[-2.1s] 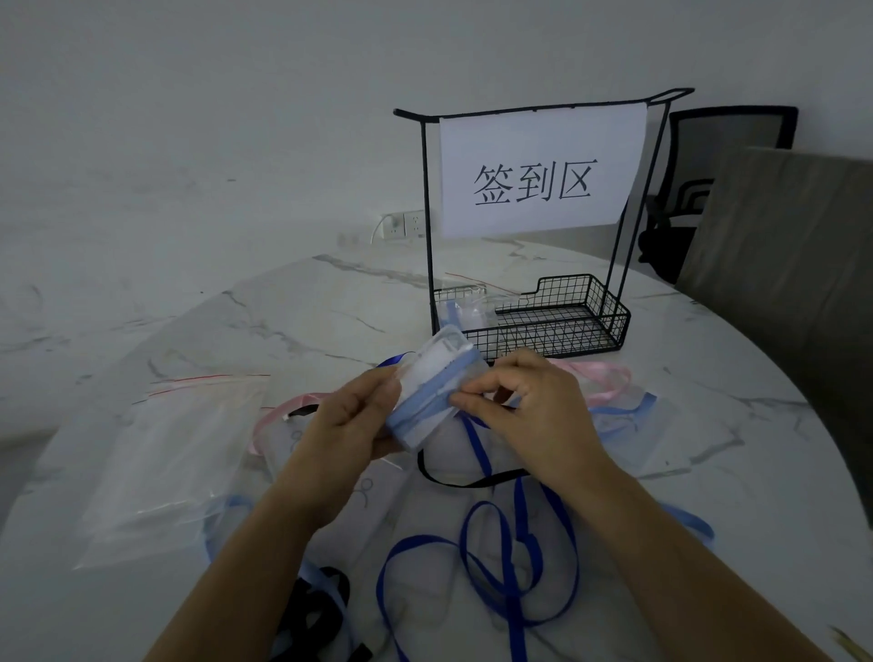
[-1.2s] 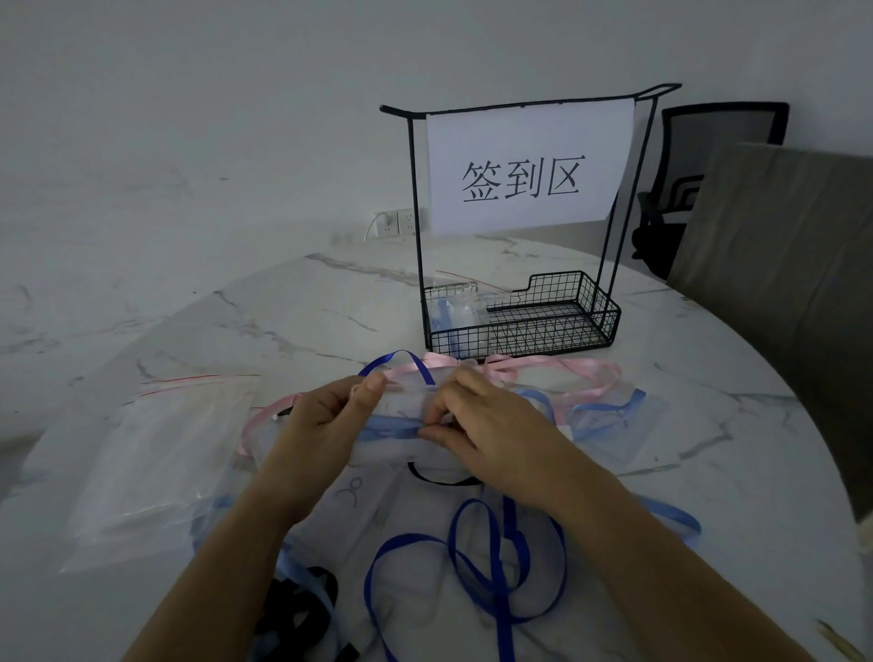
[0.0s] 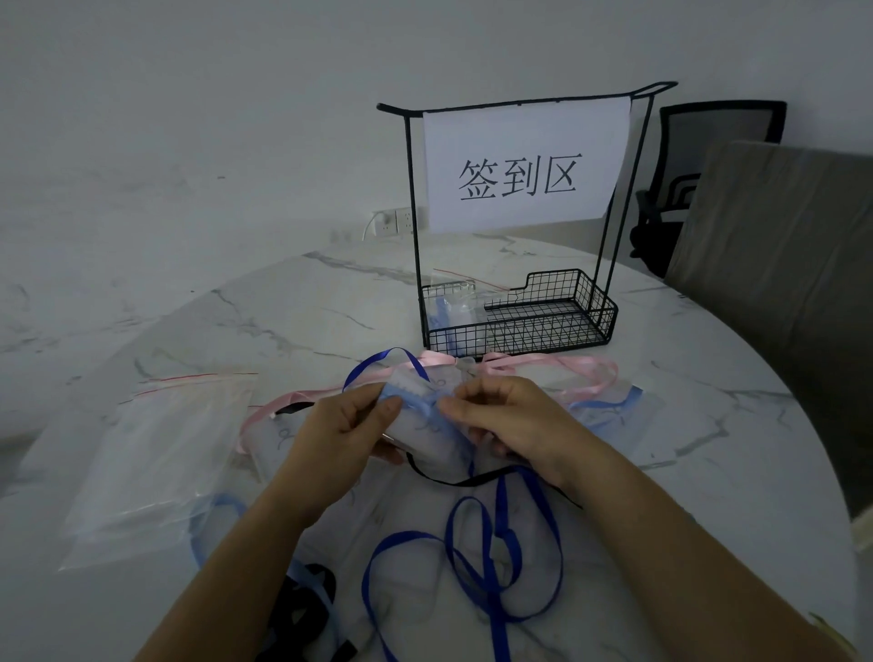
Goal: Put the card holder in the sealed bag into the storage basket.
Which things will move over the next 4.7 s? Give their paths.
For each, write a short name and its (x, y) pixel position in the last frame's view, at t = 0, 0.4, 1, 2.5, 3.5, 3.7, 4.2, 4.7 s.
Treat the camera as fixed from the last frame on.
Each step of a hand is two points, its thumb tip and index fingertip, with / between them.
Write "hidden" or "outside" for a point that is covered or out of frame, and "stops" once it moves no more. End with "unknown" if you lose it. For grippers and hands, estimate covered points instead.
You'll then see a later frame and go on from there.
clear card holder with light blue lanyard: (426, 420) (368, 375) (408, 386) (454, 360) (430, 403) (438, 376) (420, 388) (416, 418)
clear zip bag with red seal: (172, 450) (172, 450) (172, 450) (346, 423) (350, 433) (362, 406) (353, 439) (337, 462)
left hand: (396, 403)/(416, 400) (325, 365)/(336, 361) (337, 352)/(353, 364) (340, 389)/(341, 386) (364, 390)/(373, 383) (379, 393)/(381, 377) (356, 367)/(355, 346) (343, 365)/(370, 377)
right hand: (434, 401)/(442, 407) (479, 368)/(475, 388) (453, 373)/(444, 390) (487, 347)/(481, 366) (463, 376)/(456, 391) (470, 363)/(466, 385) (461, 366)/(457, 373) (449, 376)/(437, 378)

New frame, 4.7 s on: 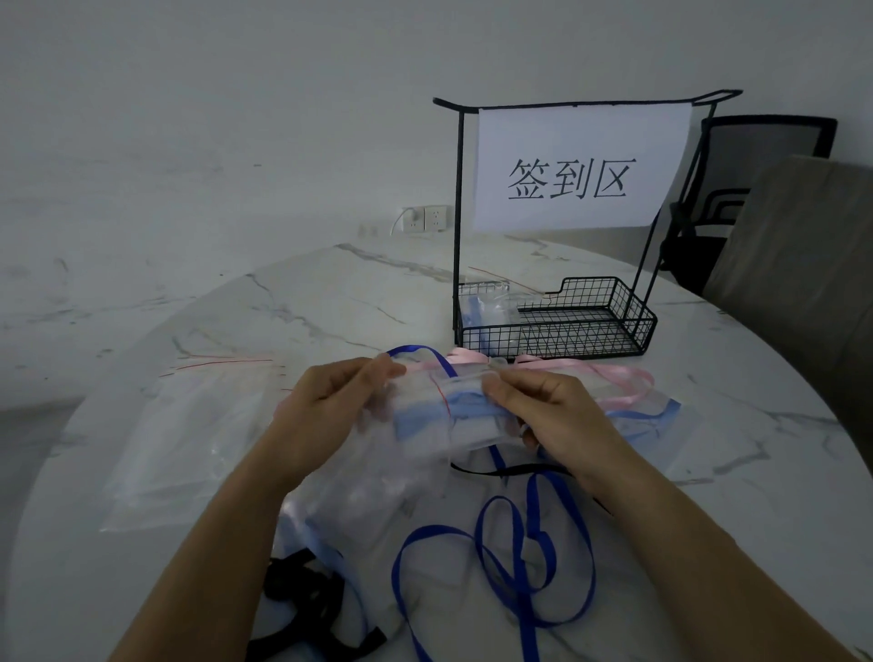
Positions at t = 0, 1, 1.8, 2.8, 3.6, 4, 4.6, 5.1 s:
clear card holder with light blue lanyard: (450, 414) (443, 388) (449, 471) (444, 470) (442, 524) (443, 527) stops
clear zip bag with red seal: (382, 450) (422, 416) (447, 438) (450, 445) (439, 497) (439, 498) (435, 498) (428, 488)
left hand: (384, 355)/(407, 370) (388, 348)/(403, 348) (380, 342)/(399, 339) (408, 358)/(422, 353) (454, 398)/(471, 397) (451, 395)/(464, 399) (456, 396)/(460, 405) (429, 383)/(442, 394)
right hand: (486, 374)/(473, 375) (493, 366)/(478, 359) (463, 405)/(457, 387) (515, 364)/(505, 361) (467, 415)/(464, 414) (474, 415)/(469, 415) (472, 415)/(468, 420) (487, 414)/(480, 422)

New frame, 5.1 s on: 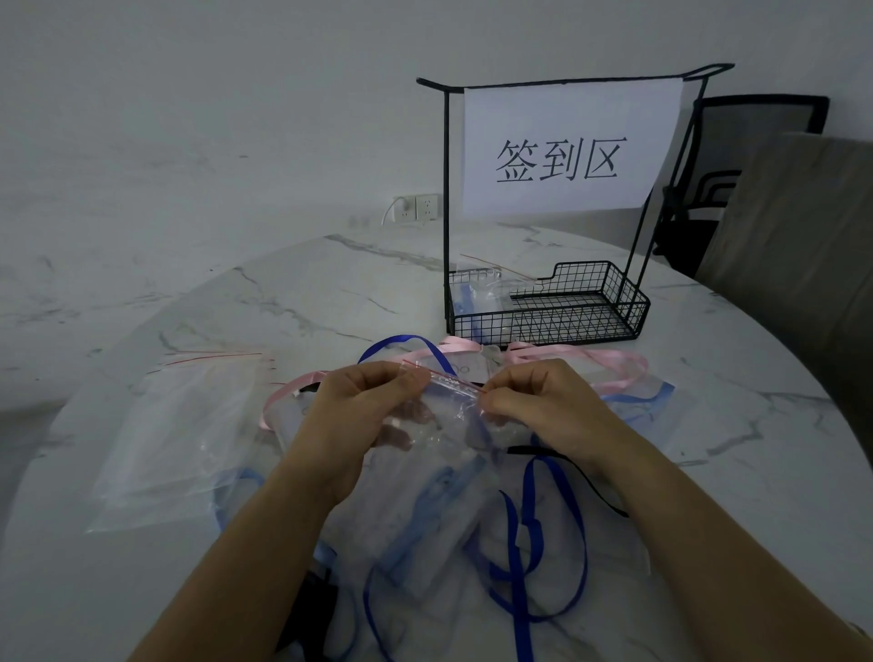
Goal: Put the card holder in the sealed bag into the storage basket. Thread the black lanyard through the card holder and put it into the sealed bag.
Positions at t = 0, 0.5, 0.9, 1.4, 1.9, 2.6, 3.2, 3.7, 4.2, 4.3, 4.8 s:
clear card holder with light blue lanyard: (431, 521) (422, 506) (415, 491) (449, 393) (517, 327) (526, 292) (521, 306) stops
clear zip bag with red seal: (419, 478) (412, 465) (409, 455) (433, 365) (522, 316) (525, 288) (521, 298) stops
clear card holder with light blue lanyard: (360, 479) (360, 479) (360, 479) (360, 479) (360, 479) (360, 479) (360, 479) (360, 479) (372, 447) (382, 435) (403, 357)
left hand: (421, 372)/(434, 383) (407, 359)/(417, 375) (396, 353)/(406, 364) (365, 327)/(386, 325) (422, 403)/(423, 391) (423, 397)/(427, 389) (405, 381)/(392, 390) (335, 344)/(345, 375) (392, 384)/(405, 386) (385, 376)/(405, 371) (355, 333)/(358, 338)
right hand: (481, 402)/(474, 411) (484, 394)/(479, 404) (487, 398)/(479, 402) (468, 380)/(468, 392) (546, 327)/(542, 325) (559, 278)/(564, 292) (518, 276)/(523, 266) (442, 422)/(447, 415) (486, 396)/(477, 359) (494, 395)/(482, 347) (425, 424)/(394, 413)

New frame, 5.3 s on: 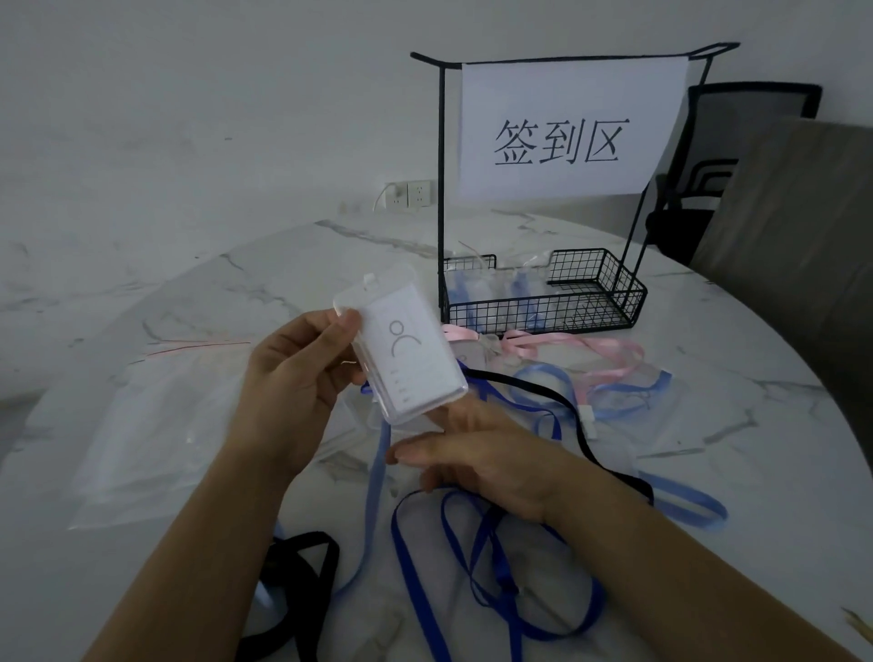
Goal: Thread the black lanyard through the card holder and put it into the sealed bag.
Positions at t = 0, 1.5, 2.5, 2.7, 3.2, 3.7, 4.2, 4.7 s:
clear card holder with light blue lanyard: (401, 349) (422, 422) (360, 348) (366, 352) (430, 398) (447, 396) (439, 385) (436, 395)
left hand: (349, 317)/(360, 331) (417, 358)/(449, 352) (308, 319)/(308, 325) (322, 321)/(313, 327) (411, 355)/(412, 349) (417, 378)/(448, 348) (411, 369)/(431, 353) (408, 380)/(412, 360)
right hand: (395, 453)/(369, 396) (521, 320)/(497, 310) (428, 406)/(403, 441) (430, 393)/(418, 413) (445, 376)/(449, 355) (454, 377)/(451, 373) (455, 397)/(443, 387) (446, 388)/(454, 407)

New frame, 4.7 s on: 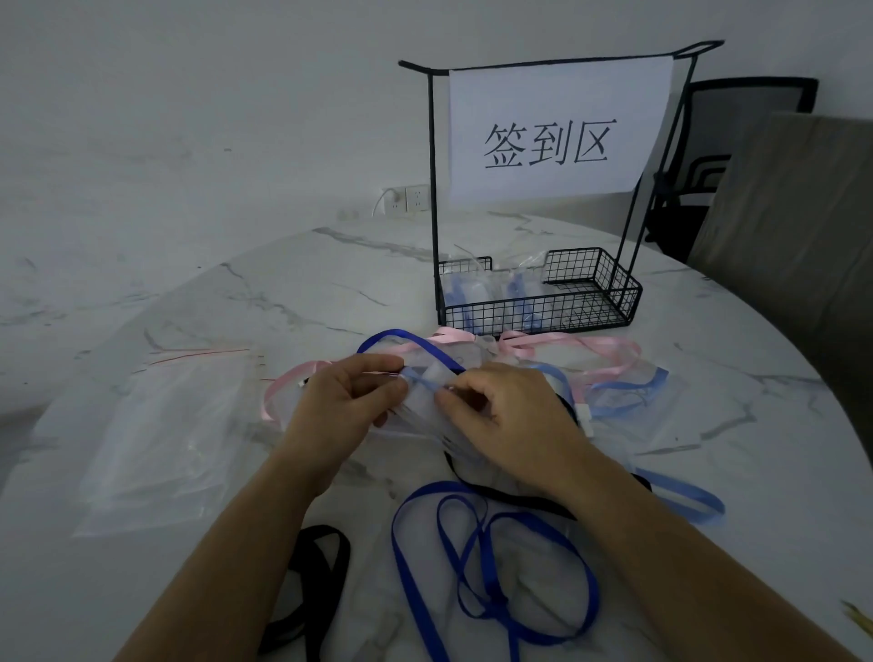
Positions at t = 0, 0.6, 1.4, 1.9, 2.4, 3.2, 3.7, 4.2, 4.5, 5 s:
clear card holder with light blue lanyard: (430, 397) (446, 399) (457, 392) (467, 383) (450, 410) (449, 418) (454, 445) (459, 462) (461, 457) (465, 402)
clear zip bag with red seal: (173, 426) (173, 426) (330, 370) (356, 368) (375, 368) (393, 363) (390, 354) (400, 356) (399, 353) (408, 346)
left hand: (403, 383)/(406, 363) (341, 357)/(341, 344) (315, 380)/(332, 375) (375, 383)/(364, 381) (359, 374)/(361, 369) (379, 369)/(381, 362) (396, 386)/(392, 366) (376, 355)/(375, 349) (372, 353)/(370, 348) (398, 369)/(399, 363)
right hand: (440, 390)/(449, 408) (453, 371)/(450, 359) (468, 357)/(479, 330) (484, 348)/(482, 343) (455, 378)/(446, 374) (450, 384)/(446, 373) (449, 407)/(426, 354) (452, 421)/(432, 369) (447, 420)/(432, 364) (468, 369)/(477, 325)

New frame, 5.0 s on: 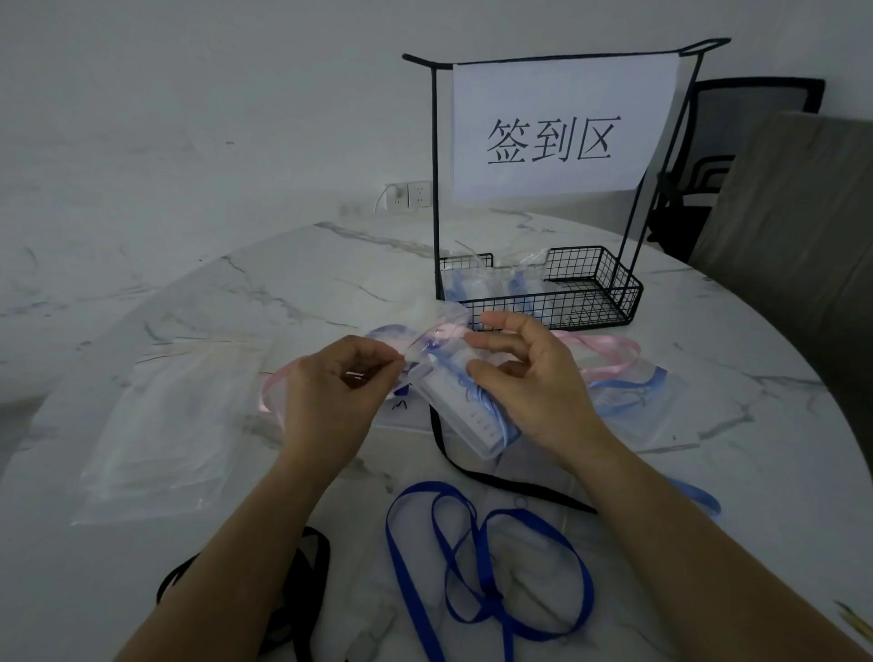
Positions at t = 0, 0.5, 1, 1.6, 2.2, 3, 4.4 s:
clear card holder with light blue lanyard: (465, 399) (470, 393) (475, 389) (465, 387) (434, 355) (433, 356) (432, 457)
clear zip bag with red seal: (409, 341) (416, 345) (405, 375) (431, 387) (417, 371) (419, 372) (439, 430)
left hand: (399, 365)/(400, 358) (433, 390)/(434, 383) (361, 325)/(335, 308) (401, 346)/(433, 351) (386, 363)/(414, 363) (348, 305)/(424, 343) (386, 335)/(401, 341)
right hand: (469, 365)/(478, 322) (467, 354)/(500, 337) (479, 353)/(472, 350) (476, 356)/(467, 342) (473, 354)/(486, 309) (503, 320)/(500, 293) (443, 359)/(433, 355)

